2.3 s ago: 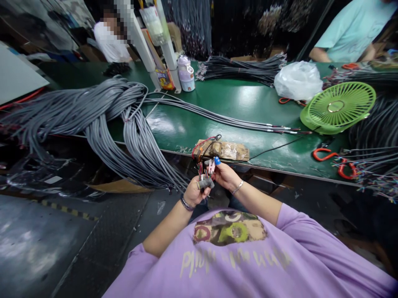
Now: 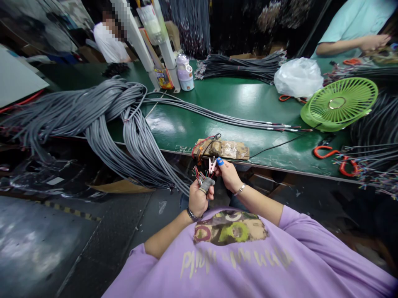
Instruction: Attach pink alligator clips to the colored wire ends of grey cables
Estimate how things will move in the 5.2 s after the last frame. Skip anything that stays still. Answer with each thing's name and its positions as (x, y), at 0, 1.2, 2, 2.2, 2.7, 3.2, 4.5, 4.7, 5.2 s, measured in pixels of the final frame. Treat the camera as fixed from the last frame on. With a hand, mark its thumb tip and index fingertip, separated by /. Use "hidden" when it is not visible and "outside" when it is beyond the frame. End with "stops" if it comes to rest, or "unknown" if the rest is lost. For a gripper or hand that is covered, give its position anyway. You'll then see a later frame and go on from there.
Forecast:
bunch of grey cables with colored wire ends: (203, 182) (203, 181) (203, 186) (201, 186) (213, 197) (208, 190) (207, 191) (209, 192) (206, 189)
left hand: (211, 179)/(211, 183) (209, 177)/(210, 181) (208, 182)/(210, 186) (205, 180)/(211, 182) (222, 194)/(219, 204) (207, 185)/(216, 187) (212, 187)/(212, 192) (215, 189)/(212, 192) (210, 185)/(210, 191)
right hand: (217, 159)/(214, 168) (217, 158)/(211, 167) (222, 158)/(215, 168) (217, 168)/(215, 174) (213, 190)/(211, 190) (216, 190)/(218, 190) (210, 184)/(211, 183) (209, 185)/(212, 184) (211, 184)/(214, 186)

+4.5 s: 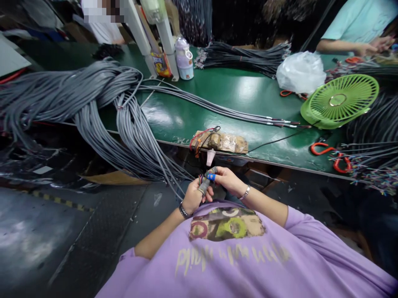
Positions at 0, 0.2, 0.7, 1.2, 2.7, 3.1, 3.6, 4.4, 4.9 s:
left hand: (209, 179)/(208, 185) (212, 182)/(208, 185) (207, 178)/(207, 184) (205, 176)/(204, 180) (205, 177)/(204, 182) (202, 177)/(201, 180) (207, 179)/(205, 186) (206, 179)/(204, 184) (207, 173)/(205, 178)
right hand: (207, 177)/(208, 175) (207, 177)/(210, 177) (209, 177)/(212, 178) (208, 179)/(212, 180) (207, 177)/(209, 177) (208, 179)/(212, 181) (209, 176)/(208, 176) (208, 175)/(210, 176) (211, 153)/(208, 163)

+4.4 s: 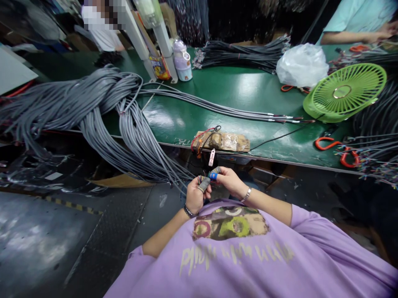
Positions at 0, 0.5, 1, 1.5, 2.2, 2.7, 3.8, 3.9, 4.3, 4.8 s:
left hand: (208, 179)/(207, 184) (209, 173)/(208, 178) (212, 171)/(210, 175) (211, 174)/(209, 180) (210, 171)/(209, 175) (210, 172)/(209, 177) (213, 178)/(211, 183) (216, 180)/(213, 185) (212, 179)/(211, 184) (209, 171)/(208, 176)
right hand: (211, 175)/(213, 176) (213, 153)/(211, 163) (215, 147)/(207, 157) (214, 151)/(209, 159) (214, 149)/(209, 160) (217, 148)/(208, 159) (212, 175)/(213, 174) (212, 175)/(213, 175) (217, 165)/(219, 167) (213, 154)/(211, 162)

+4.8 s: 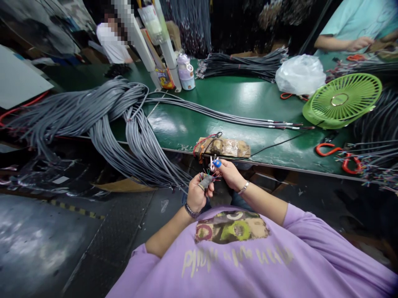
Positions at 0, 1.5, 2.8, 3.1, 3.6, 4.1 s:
left hand: (210, 176)/(209, 181) (214, 183)/(211, 189) (212, 175)/(211, 180) (212, 175)/(211, 180) (212, 176)/(211, 180) (207, 176)/(206, 179)
right hand: (214, 160)/(213, 167) (210, 180)/(213, 181) (217, 151)/(210, 162) (219, 154)/(212, 166) (218, 152)/(210, 160) (216, 154)/(210, 161)

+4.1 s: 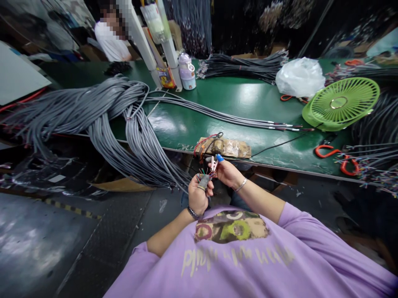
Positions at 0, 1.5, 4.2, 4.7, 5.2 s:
green desk fan: (340, 104) (340, 104) (331, 103) (330, 103) (328, 103)
left hand: (208, 176)/(207, 180) (211, 178)/(209, 181) (205, 179)/(199, 181) (202, 179)/(197, 181) (201, 180)/(199, 185)
right hand: (217, 154)/(210, 161) (220, 153)/(210, 164) (327, 112)/(343, 103) unknown

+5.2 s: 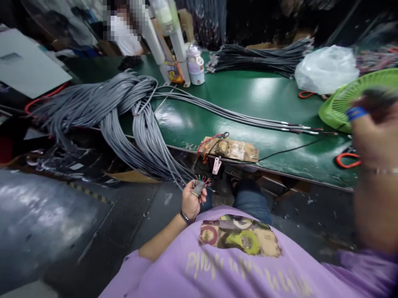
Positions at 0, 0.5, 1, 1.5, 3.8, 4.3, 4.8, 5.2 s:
bunch of grey cables with colored wire ends: (199, 186) (200, 192) (205, 196) (205, 192) hidden hidden hidden (201, 191)
green desk fan: (361, 99) (361, 99) (361, 99) (361, 99) outside (373, 101) (373, 100) (370, 103)
left hand: (202, 182)/(200, 187) (203, 188)/(203, 192) (214, 195)/(211, 200) (210, 189)/(209, 192) unknown
right hand: (334, 122)/(333, 108) (209, 188)/(207, 183) (207, 193)/(211, 192) (217, 180)/(216, 185) (330, 124)/(320, 123) (352, 121)/(356, 124) (356, 122)/(362, 124) (296, 152)/(301, 143)

